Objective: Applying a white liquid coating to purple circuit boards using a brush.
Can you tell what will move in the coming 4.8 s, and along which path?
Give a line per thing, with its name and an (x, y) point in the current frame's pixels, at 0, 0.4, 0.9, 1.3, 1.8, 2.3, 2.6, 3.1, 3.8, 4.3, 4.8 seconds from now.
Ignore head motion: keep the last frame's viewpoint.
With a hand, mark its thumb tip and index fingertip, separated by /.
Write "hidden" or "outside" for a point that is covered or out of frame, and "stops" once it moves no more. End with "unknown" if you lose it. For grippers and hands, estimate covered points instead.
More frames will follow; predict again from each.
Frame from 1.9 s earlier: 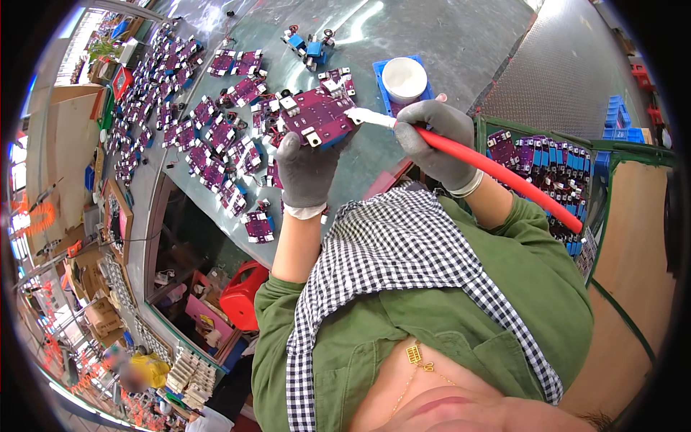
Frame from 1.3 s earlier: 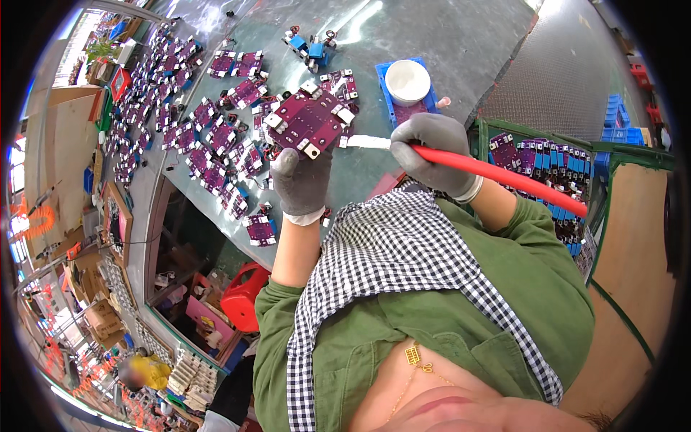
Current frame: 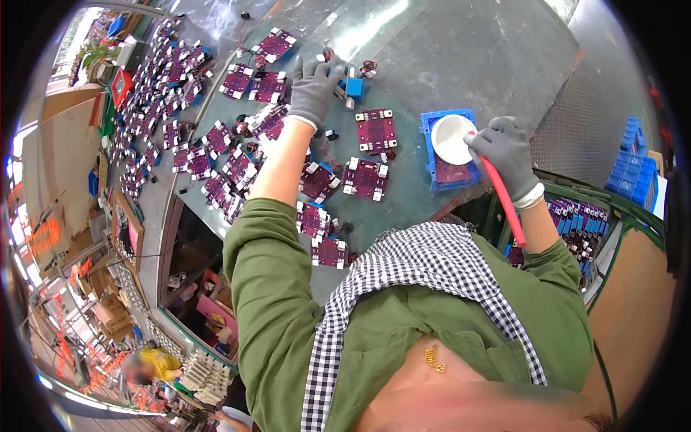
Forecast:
red-handled brush: (497, 184) (509, 149) (498, 165) (505, 175) (521, 109) (499, 157) (483, 198) (476, 221) (488, 174) (505, 155) (496, 164)
purple circuit board: (327, 71) (315, 120) (339, 179) (342, 179) (327, 187) (339, 175) (335, 175) (317, 161) (307, 63) stops
purple circuit board: (353, 87) (353, 87) (353, 87) (353, 87) (353, 87) (353, 87) (353, 87) (353, 87) (352, 88) (329, 134) (334, 180)
left hand: (321, 80)/(337, 61) (310, 125)/(303, 110) (331, 179)/(315, 155) (334, 179)/(321, 154) (266, 206)/(305, 160) (311, 202)/(314, 159) (307, 207)/(305, 154) (286, 189)/(291, 145) (337, 94)/(359, 83) (322, 136)/(313, 122) (327, 180)/(312, 164)
right hand: (477, 147)/(470, 138) (453, 129)/(453, 120) (424, 160)/(425, 153) (432, 174)/(435, 168) (473, 90)/(471, 83) (446, 132)/(452, 127) (416, 179)/(425, 180) (395, 210)/(403, 211) (468, 142)/(466, 135) (446, 136)/(445, 124) (420, 163)/(417, 156)

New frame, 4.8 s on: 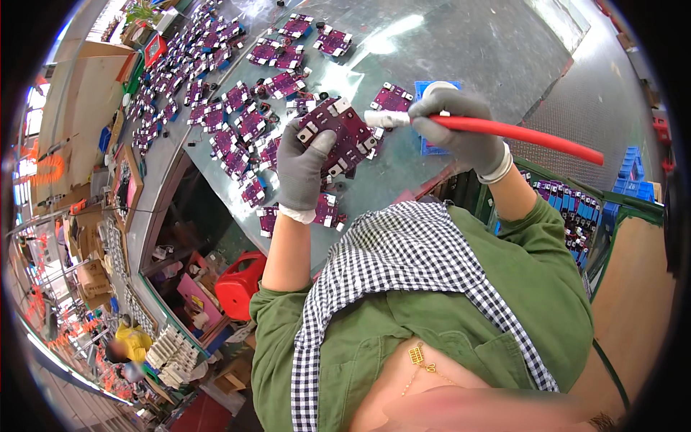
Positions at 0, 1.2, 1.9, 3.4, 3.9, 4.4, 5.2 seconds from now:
red-handled brush: (488, 126) (487, 154) (483, 162) (484, 113) (511, 115) (479, 103) (455, 195)
purple circuit board: (338, 136) (338, 123) (331, 100) (330, 75) stops
purple circuit board: (392, 102) (392, 102) (392, 102) (337, 138) (342, 151) (335, 168) (303, 157)
left hand: (332, 133)/(320, 120) (317, 143)/(323, 109) (307, 97)/(320, 86) (334, 132)/(318, 121) (330, 146)/(329, 125) (314, 161)/(329, 140) (268, 182)/(296, 132)
right hand: (418, 119)/(416, 112) (422, 124)/(431, 122) (427, 137)/(431, 133) (415, 117)/(413, 113) (462, 109)/(460, 102) (456, 100)/(454, 95) (388, 166)/(394, 164)

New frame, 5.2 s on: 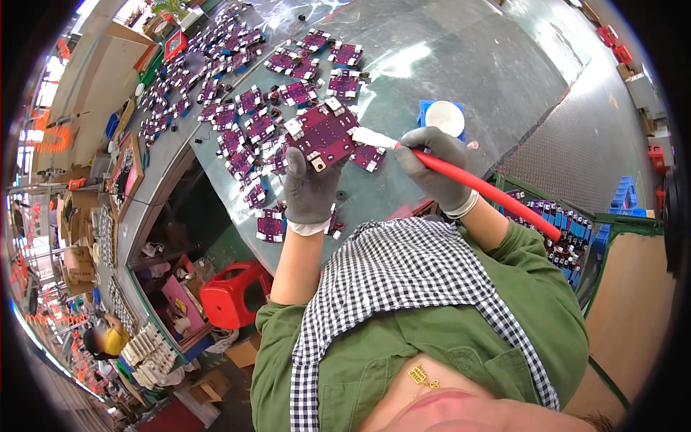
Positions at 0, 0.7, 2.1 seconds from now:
red-handled brush: (464, 177) (456, 199) (501, 127)
purple circuit board: (324, 134) (342, 129) (369, 95)
left hand: (289, 151)/(317, 116) (308, 146)/(338, 126) (222, 215)/(233, 204)
right hand: (403, 149)/(409, 145) (399, 175)/(407, 172) (467, 184)/(467, 165)

